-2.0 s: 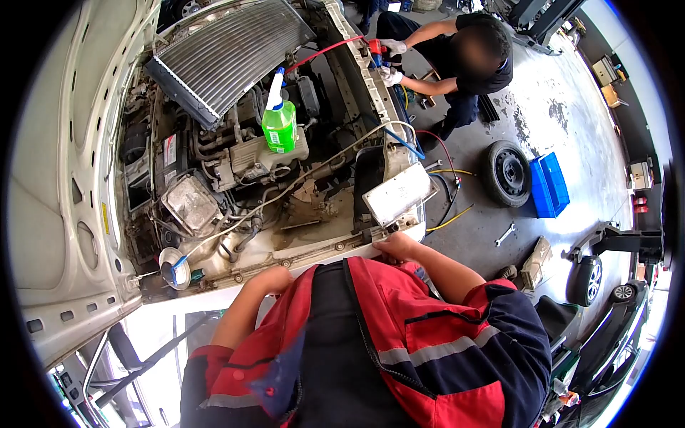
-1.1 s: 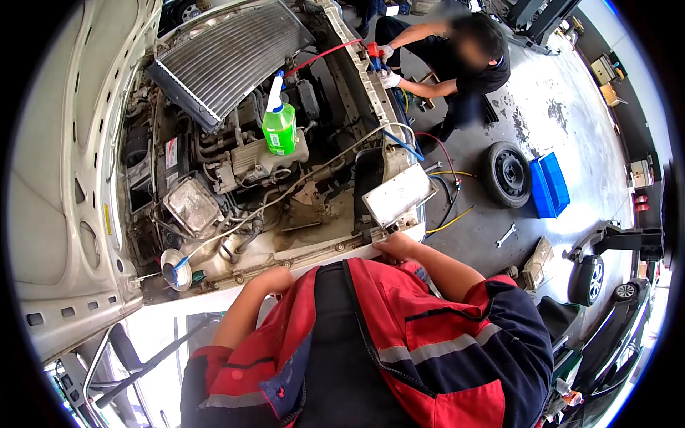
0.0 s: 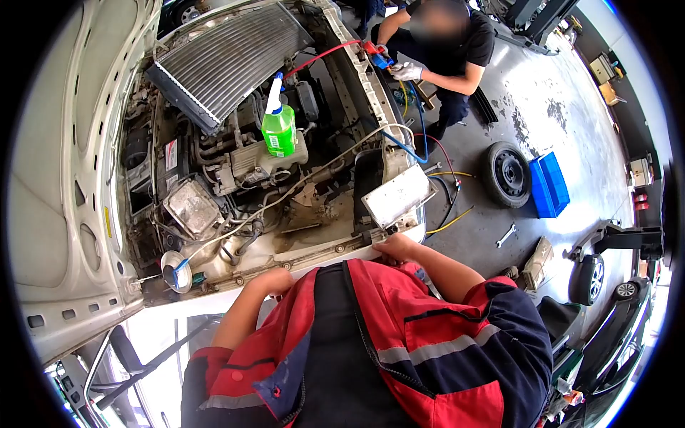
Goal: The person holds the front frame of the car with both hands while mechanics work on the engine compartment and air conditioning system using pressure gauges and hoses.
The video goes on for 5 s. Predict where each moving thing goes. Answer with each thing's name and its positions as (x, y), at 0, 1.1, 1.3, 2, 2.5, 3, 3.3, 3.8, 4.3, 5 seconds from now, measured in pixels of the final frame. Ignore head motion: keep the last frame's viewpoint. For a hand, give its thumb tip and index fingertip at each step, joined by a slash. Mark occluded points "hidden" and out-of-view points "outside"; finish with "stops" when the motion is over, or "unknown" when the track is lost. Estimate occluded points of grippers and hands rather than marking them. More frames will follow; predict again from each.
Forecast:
left hand: (288, 294)/(288, 294) (302, 285)/(289, 295) (304, 281)/(292, 296) (299, 287)/(299, 287) (300, 284)/(299, 285) (308, 273)/(301, 282) stops
right hand: (374, 246)/(388, 261) (371, 253)/(384, 259) (365, 258)/(370, 254) (360, 258)/(366, 255) stops

